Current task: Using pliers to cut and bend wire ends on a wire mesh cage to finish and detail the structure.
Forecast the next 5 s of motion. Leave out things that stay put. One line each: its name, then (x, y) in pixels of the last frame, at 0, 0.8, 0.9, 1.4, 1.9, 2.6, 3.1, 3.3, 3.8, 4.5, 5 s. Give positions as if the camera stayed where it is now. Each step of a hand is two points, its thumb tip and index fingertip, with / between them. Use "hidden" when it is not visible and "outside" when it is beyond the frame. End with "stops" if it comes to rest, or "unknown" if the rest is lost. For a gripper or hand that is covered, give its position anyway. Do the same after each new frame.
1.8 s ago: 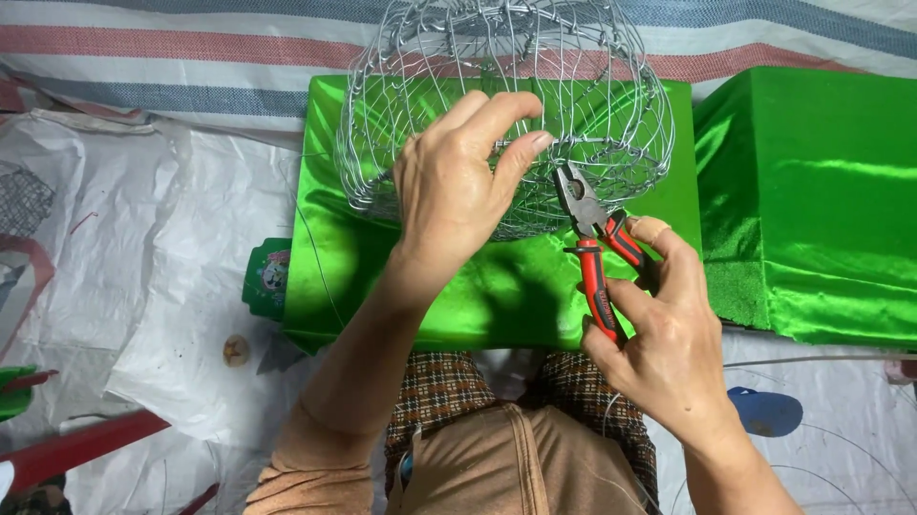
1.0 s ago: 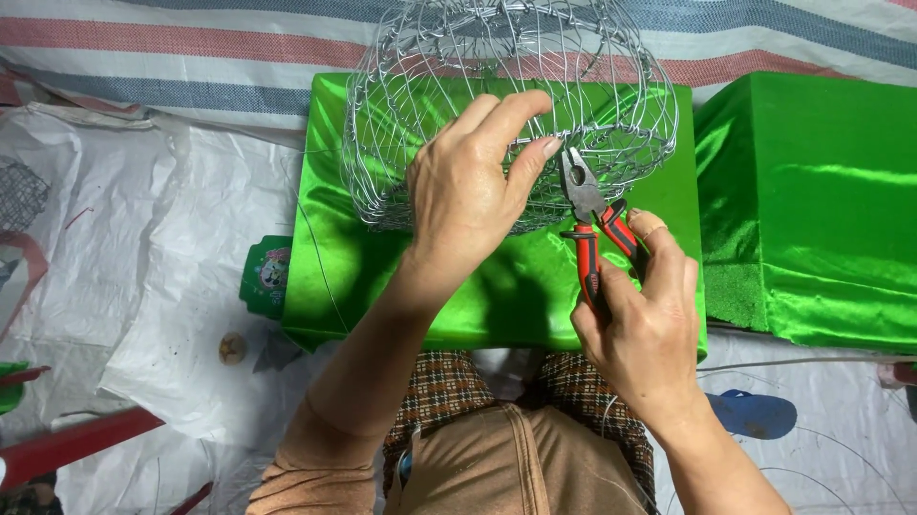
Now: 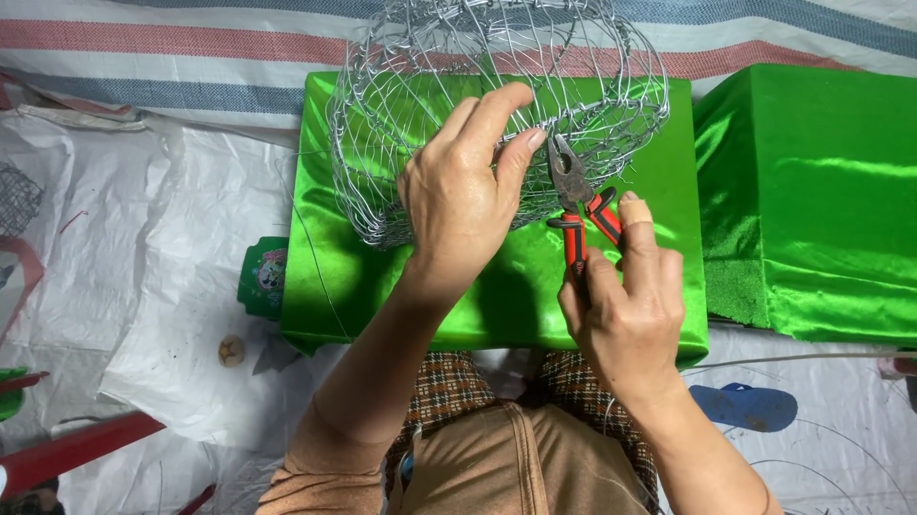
silver wire mesh cage: (496, 110) (502, 111) (497, 109) (485, 110) (480, 111) (476, 112) (482, 112) (486, 106) (484, 108) (486, 109) (492, 116)
red and black handled pliers: (580, 216) (584, 241) (590, 237) (578, 238) (576, 241) (589, 277) (567, 269) stops
left hand: (534, 131)/(525, 95) (527, 133)/(523, 97) (524, 132)/(516, 97) (504, 145)/(489, 112) (501, 154)/(480, 123) (476, 137)/(474, 120) (491, 143)/(496, 134) (503, 142)/(506, 131) (525, 160)/(526, 143) (531, 170)/(530, 157) (540, 186)/(540, 177)
right hand: (580, 270)/(590, 249) (555, 310)/(560, 284) (567, 306)/(575, 282) (588, 323)/(575, 299) (588, 319)/(582, 281) (604, 327)/(606, 308) (589, 284)/(593, 267) (598, 207)/(615, 209) (538, 193)/(560, 149) (531, 190)/(567, 181) (552, 209)/(586, 212)

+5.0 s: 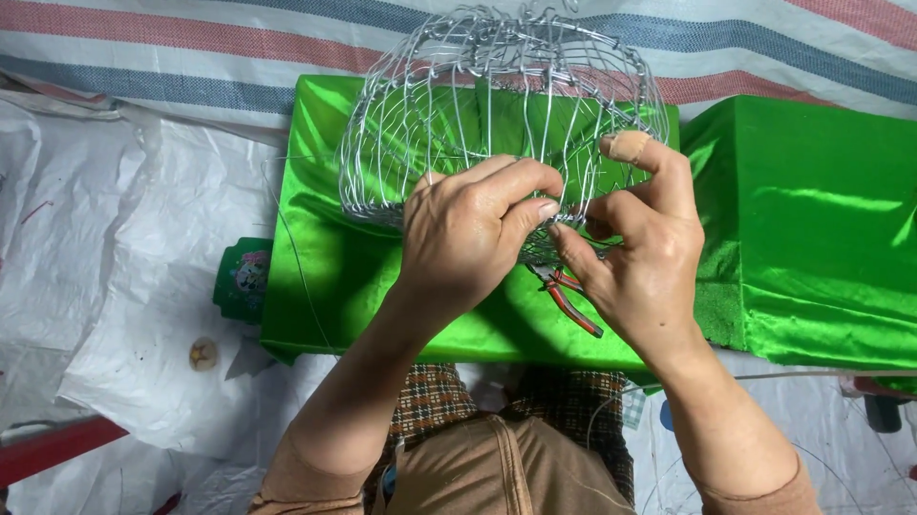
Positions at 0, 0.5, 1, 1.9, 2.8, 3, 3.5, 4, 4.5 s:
silver wire mesh cage: (503, 132) (510, 124) (509, 123) (515, 128) (517, 131) (513, 133) (518, 131) (518, 132) (526, 137)
red and black handled pliers: (563, 290) (563, 290) (563, 290) (561, 277) (585, 338) (579, 311) (585, 304) (585, 309) (573, 317)
left hand: (550, 204)/(550, 195) (569, 179)/(571, 171) (569, 165)/(569, 157) (567, 172)/(562, 148) (567, 187)/(556, 166) (576, 199)/(557, 168) (581, 193)/(561, 172) (582, 197)/(562, 175) (581, 202)/(566, 183)
right hand: (558, 226)/(591, 231) (574, 201)/(613, 218) (579, 190)/(607, 166) (571, 303)/(586, 292) (587, 407)/(581, 382) (585, 377)/(577, 356) (602, 368)/(592, 350) (611, 376)/(603, 353) (600, 379)/(593, 356)

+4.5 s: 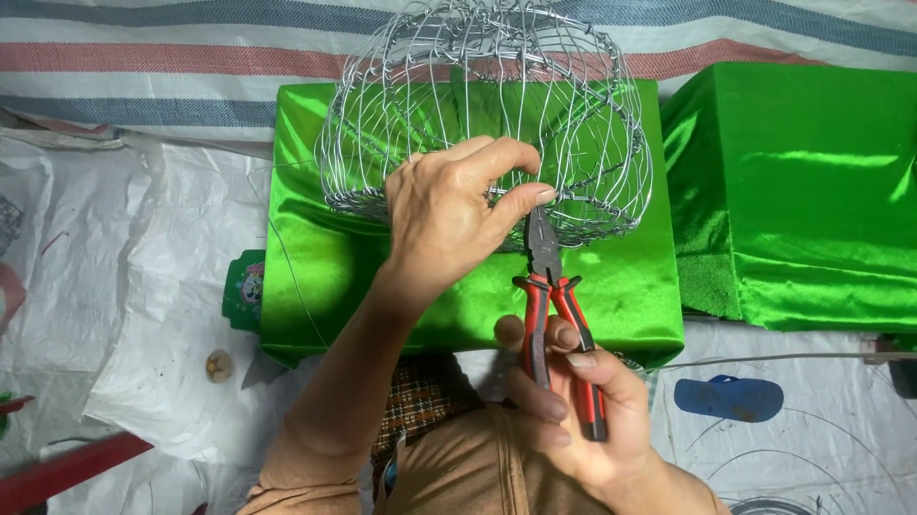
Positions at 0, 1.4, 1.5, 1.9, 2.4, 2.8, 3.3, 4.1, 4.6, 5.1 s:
silver wire mesh cage: (483, 126) (486, 124) (486, 125) (490, 125) (498, 120) (492, 126) (484, 119) (475, 120) stops
red and black handled pliers: (553, 305) (553, 296) (556, 296) (554, 300) (550, 296) (551, 301) (608, 286) (663, 200) (657, 147) (642, 173)
left hand: (546, 188)/(529, 169) (542, 183)/(524, 168) (542, 183)/(525, 167) (546, 184)/(528, 174) (565, 187)/(541, 183) (550, 165)/(528, 162) (532, 151)/(525, 152) (531, 185)/(542, 150) (526, 182)/(546, 155) (502, 177)/(546, 162)
right hand: (583, 366)/(573, 343) (564, 358)/(546, 337) (573, 358)/(554, 339) (582, 360)/(565, 338) (559, 340)/(548, 313) (531, 364)/(526, 339) (578, 347)/(585, 303) (706, 239)/(702, 231) (689, 120)/(716, 142) (642, 175)/(683, 177)

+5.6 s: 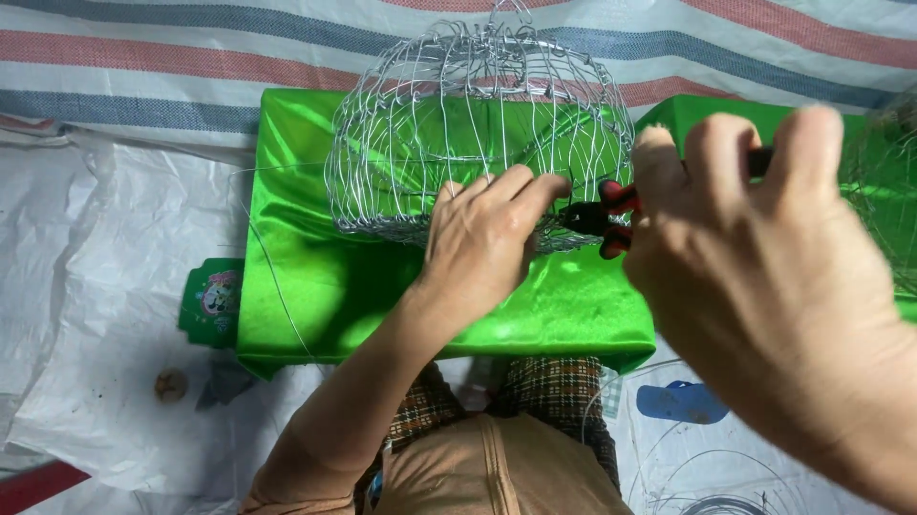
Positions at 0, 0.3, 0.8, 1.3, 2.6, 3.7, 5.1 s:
silver wire mesh cage: (480, 142) (486, 142) (499, 148) (503, 161) (516, 157) (529, 158) (518, 167)
red and black handled pliers: (630, 215) (642, 201) (703, 208) (629, 322) (590, 334) (592, 336) (625, 306)
left hand: (509, 209)/(557, 182) (522, 209)/(557, 191) (497, 211)/(577, 162) (494, 200)/(568, 161) (479, 221)/(509, 158) (487, 199)/(491, 132) (460, 225)/(475, 183)
right hand: (705, 167)/(772, 222) (683, 171)/(736, 218) (772, 272)/(725, 205) (619, 384)/(603, 335) (579, 392)/(570, 350) (580, 392)/(569, 356) (601, 351)/(603, 312)

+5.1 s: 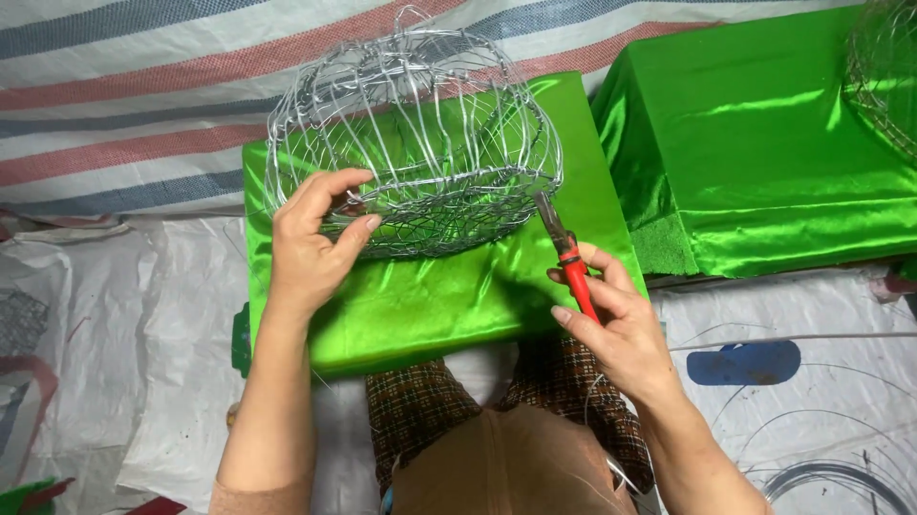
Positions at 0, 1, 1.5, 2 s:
silver wire mesh cage: (413, 145) (414, 128) (397, 130) (414, 116)
red and black handled pliers: (570, 262) (575, 280) (556, 302) (559, 308)
left hand: (372, 214)/(370, 170) (377, 204)/(357, 170) (346, 173)/(352, 194) (376, 166)/(354, 165)
right hand: (552, 312)/(550, 272) (564, 340)/(555, 304) (548, 358)/(540, 329) (551, 365)/(542, 333)

